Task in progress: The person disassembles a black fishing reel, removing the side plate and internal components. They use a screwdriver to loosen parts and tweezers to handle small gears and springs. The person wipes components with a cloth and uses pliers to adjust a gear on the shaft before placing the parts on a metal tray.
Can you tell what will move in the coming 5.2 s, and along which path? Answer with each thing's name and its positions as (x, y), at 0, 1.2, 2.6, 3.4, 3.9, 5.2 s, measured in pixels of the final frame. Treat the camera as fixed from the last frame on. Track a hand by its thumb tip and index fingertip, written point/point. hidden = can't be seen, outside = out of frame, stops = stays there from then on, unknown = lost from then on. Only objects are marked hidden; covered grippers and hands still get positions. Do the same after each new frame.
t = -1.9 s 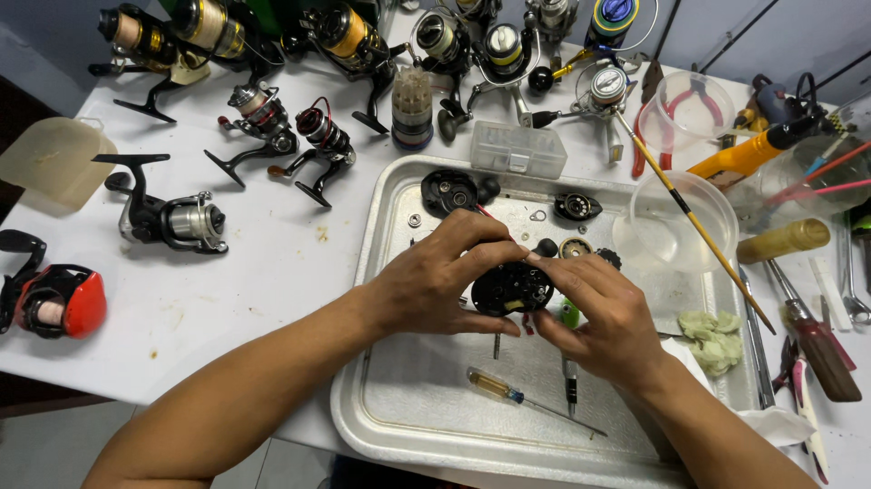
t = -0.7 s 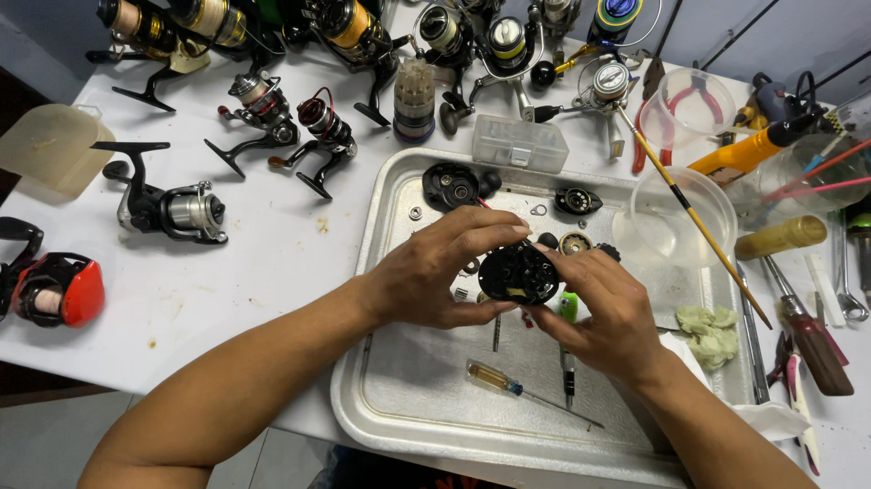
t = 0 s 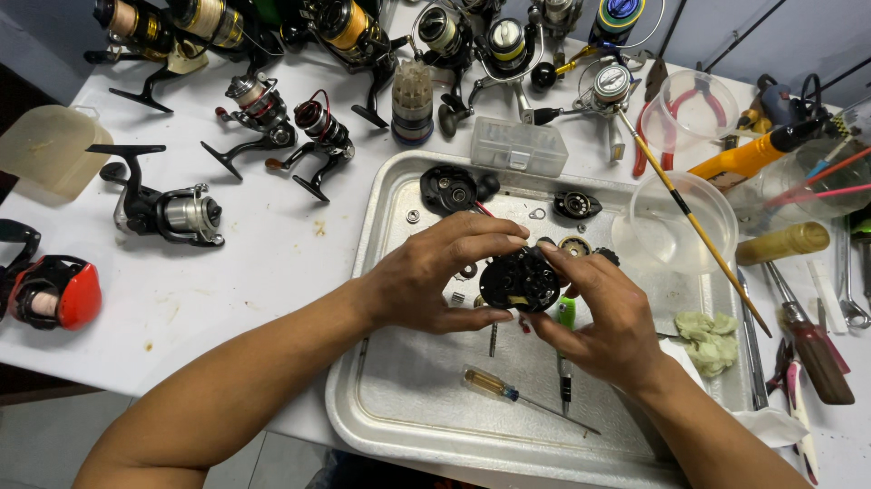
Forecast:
black reel body frame: (519, 281) (524, 299) (530, 300) (519, 294) (535, 302) (525, 291)
left hand: (519, 314)/(527, 243) (512, 319)/(528, 268) (511, 316)/(535, 278) (506, 348)/(535, 238) (506, 323)/(537, 251) (509, 330)/(523, 254)
right hand: (531, 302)/(546, 242) (513, 312)/(527, 258) (538, 290)/(538, 256) (534, 300)/(538, 267) (527, 311)/(542, 263) (522, 325)/(552, 249)

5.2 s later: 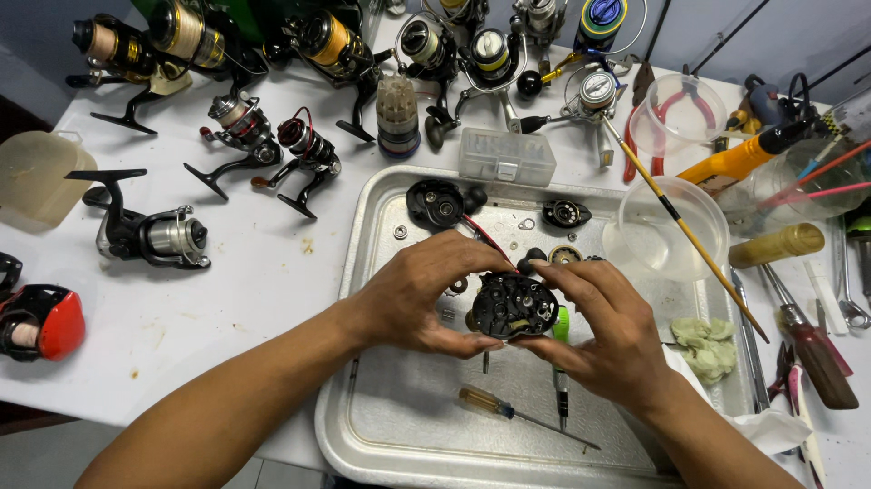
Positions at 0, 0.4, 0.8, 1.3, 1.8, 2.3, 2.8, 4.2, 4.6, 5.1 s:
black reel body frame: (516, 306) (515, 303) (475, 219) (463, 205) (461, 206) (439, 224) (415, 336) (396, 362) stops
black and red reel side plate: (434, 204) (434, 204) (434, 204) (434, 204) (434, 204) (434, 204) (434, 204) (434, 204) (448, 197) (466, 199)
left hand: (500, 347)/(511, 269) (503, 339)/(514, 266) (465, 263)/(459, 191) (455, 240)/(448, 182) (452, 248)/(446, 176) (430, 266)/(425, 187) (406, 384)/(414, 307) (427, 282)/(434, 231) (447, 230)/(450, 168) (469, 243)/(475, 174)
right hand: (514, 340)/(542, 262) (515, 324)/(534, 257) (531, 306)/(556, 237) (548, 284)/(565, 236) (560, 290)/(562, 254) (574, 289)/(574, 265) (583, 314)/(586, 282) (604, 239)/(611, 202) (591, 269)/(602, 236) (606, 287)/(618, 251)

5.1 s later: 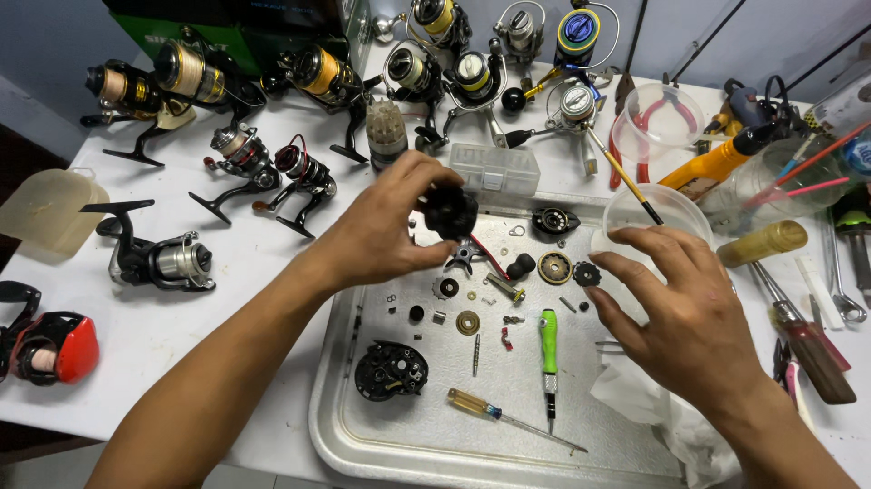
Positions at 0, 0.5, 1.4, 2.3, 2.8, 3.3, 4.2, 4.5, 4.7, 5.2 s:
black and red reel side plate: (449, 211) (501, 281) (467, 223) (469, 247) (473, 255) (464, 251) stops
amber-handled screwdriver: (497, 413) (497, 413) (497, 413) (657, 294) (643, 320) (622, 321) (583, 347) (582, 347) (580, 344) (608, 313)
left hand: (456, 253)/(458, 187) (470, 317)/(511, 245) (455, 219)/(490, 196) (488, 280)/(494, 230) (486, 287)/(494, 240) (494, 279)/(484, 234) (494, 272)/(490, 237) stops
right hand: (587, 288)/(596, 253) (527, 311)/(539, 265) (509, 416)/(516, 384) (668, 299)/(671, 282) (658, 327)/(659, 305) (623, 319)/(635, 306) (572, 356)/(595, 337) (571, 355)/(598, 337) (572, 351)/(594, 335) (605, 312)/(601, 299)

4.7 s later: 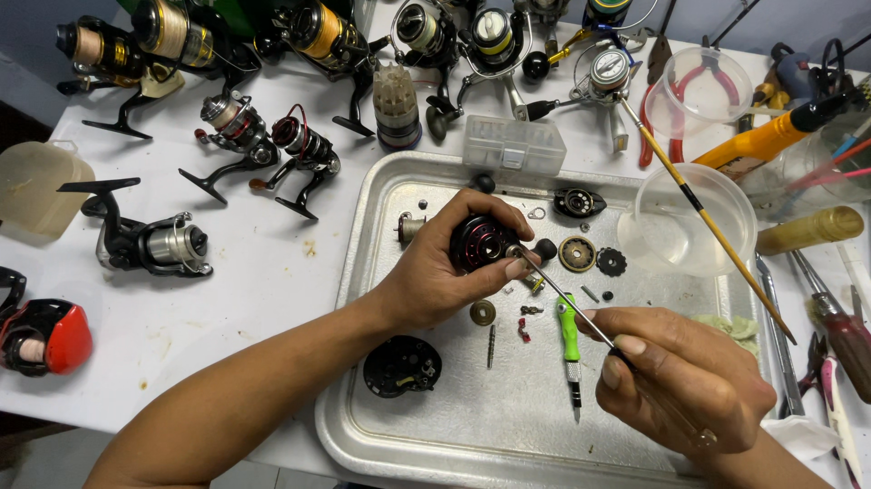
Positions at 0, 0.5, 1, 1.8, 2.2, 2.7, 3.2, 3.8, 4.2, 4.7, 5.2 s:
black and red reel side plate: (483, 244) (483, 247) (483, 247) (483, 246) (486, 253) (459, 203) (488, 58) (481, 109) (491, 105) (574, 188) (578, 225)
amber-handled screwdriver: (619, 353) (648, 315) (658, 299) (634, 333) (665, 286) (633, 269) (590, 285) (586, 299) (599, 301) stops
metal tweezers: (648, 342) (648, 342) (648, 342) (648, 342) (648, 342) (648, 342) (648, 342) (648, 342) (648, 342) (668, 350) (683, 349)
white wiping cloth: (673, 411) (673, 411) (673, 411) (673, 411) (673, 411) (673, 411) (673, 411) (673, 411) (673, 411) (673, 411) (696, 444)
left hand: (520, 266)/(516, 226) (519, 269)/(518, 232) (524, 271)/(516, 232) (519, 270)/(513, 229) (524, 278)/(523, 240) (493, 216)/(484, 181) (545, 72)/(540, 8) (544, 147)/(528, 65) (555, 131)/(538, 68) (610, 242)/(622, 168) (612, 268)/(624, 208)
right hand: (609, 361)/(639, 346) (648, 316)/(641, 299) (663, 297)/(669, 284) (636, 346)/(650, 321) (672, 281)/(688, 270) (632, 286)/(637, 265) (601, 305)/(585, 286) (595, 305)/(593, 293) (653, 339)/(654, 312) (652, 358)/(663, 339) (669, 367)/(663, 337)

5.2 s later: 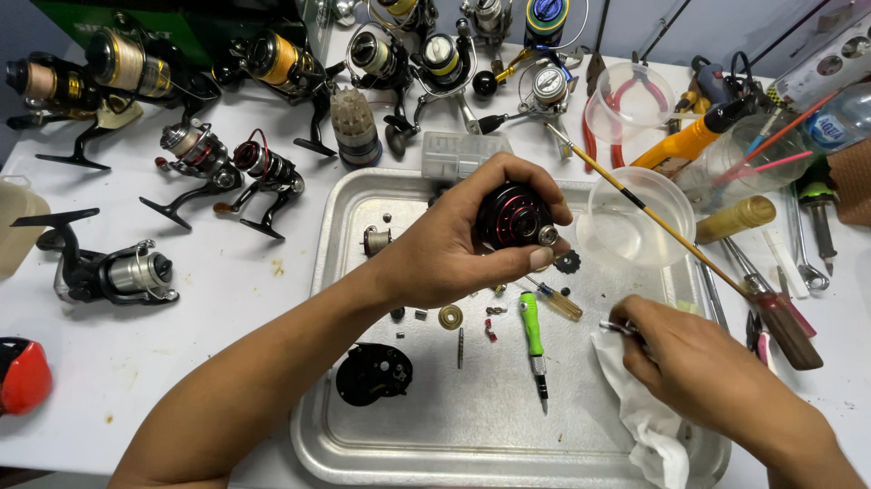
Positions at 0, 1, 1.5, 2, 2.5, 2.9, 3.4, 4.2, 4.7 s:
black and red reel side plate: (516, 221) (494, 246) (497, 248) (500, 253) (496, 250) (496, 247) (496, 245) (500, 253) (498, 256)
metal tweezers: (621, 327) (558, 257) (543, 246) (547, 249) (560, 259) (546, 246) (547, 246) (549, 255) (562, 265)
white wiping cloth: (642, 414) (660, 418) stops
left hand: (547, 257)/(553, 203) (526, 277)/(522, 222) (527, 274)/(527, 224) (524, 277)/(529, 230) (525, 282)/(527, 233) (527, 273)/(523, 224) (526, 272)/(523, 221) (527, 279)/(533, 235) (524, 286)/(531, 241)
right hand: (624, 352)/(617, 324) (560, 279)/(568, 253) (554, 272)/(555, 252) (546, 272)/(550, 262) (547, 280)/(554, 270) (550, 270)/(554, 252) (545, 268)/(551, 253) (546, 280)/(550, 274) (546, 289)/(553, 280)

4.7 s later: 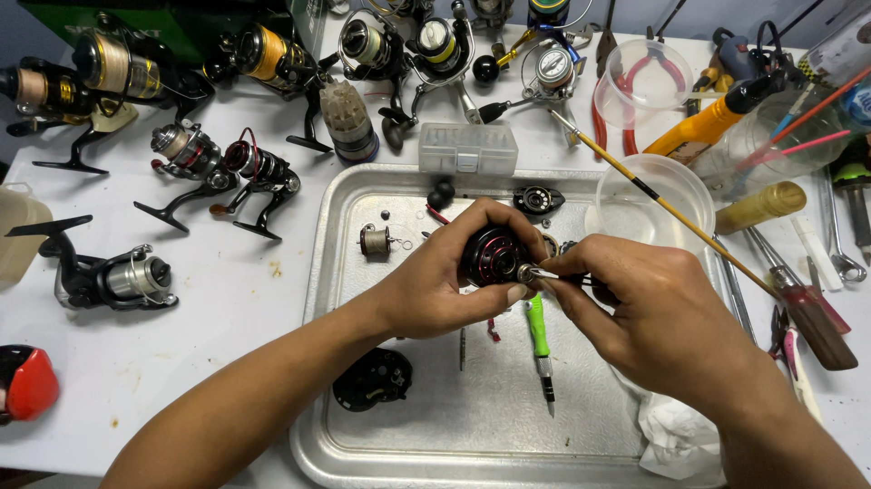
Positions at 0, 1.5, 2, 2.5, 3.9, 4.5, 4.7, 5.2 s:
black and red reel side plate: (495, 258) (500, 273) (496, 266) (485, 245) (437, 61) hidden hidden hidden
metal tweezers: (558, 276) (566, 287) (557, 291) (552, 274) (579, 363) (575, 385) stops
left hand: (524, 291)/(531, 242) (534, 316)/(537, 267) (528, 308)/(529, 254) (527, 282)/(522, 235) (429, 1)/(473, 8) (452, 30)/(479, 51) (473, 27)/(494, 52) (523, 7)/(516, 46)
right hand: (549, 292)/(557, 282) (556, 308)/(556, 294) (557, 307)/(555, 288) (557, 283)/(563, 269) (597, 361)/(615, 346) (538, 367)/(559, 342) (448, 409)/(451, 401) (509, 274)/(485, 262)

